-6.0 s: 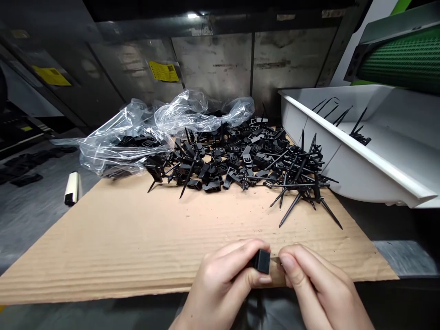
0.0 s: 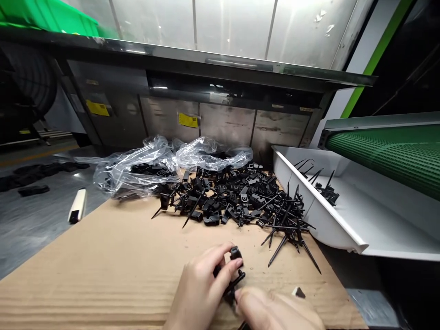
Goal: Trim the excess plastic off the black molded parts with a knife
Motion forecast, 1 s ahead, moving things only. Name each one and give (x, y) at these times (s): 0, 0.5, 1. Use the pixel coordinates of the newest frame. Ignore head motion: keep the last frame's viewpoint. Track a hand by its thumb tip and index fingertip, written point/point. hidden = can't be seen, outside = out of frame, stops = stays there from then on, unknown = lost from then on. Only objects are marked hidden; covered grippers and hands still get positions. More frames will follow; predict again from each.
black branched plastic sprue: (235, 286) (271, 255) (305, 226)
black molded plastic clip: hidden (236, 293) (240, 278)
black molded plastic clip: (236, 255) (209, 246) (209, 246)
left hand: (237, 260)/(239, 251) (241, 275)/(233, 234) (235, 286)/(246, 272)

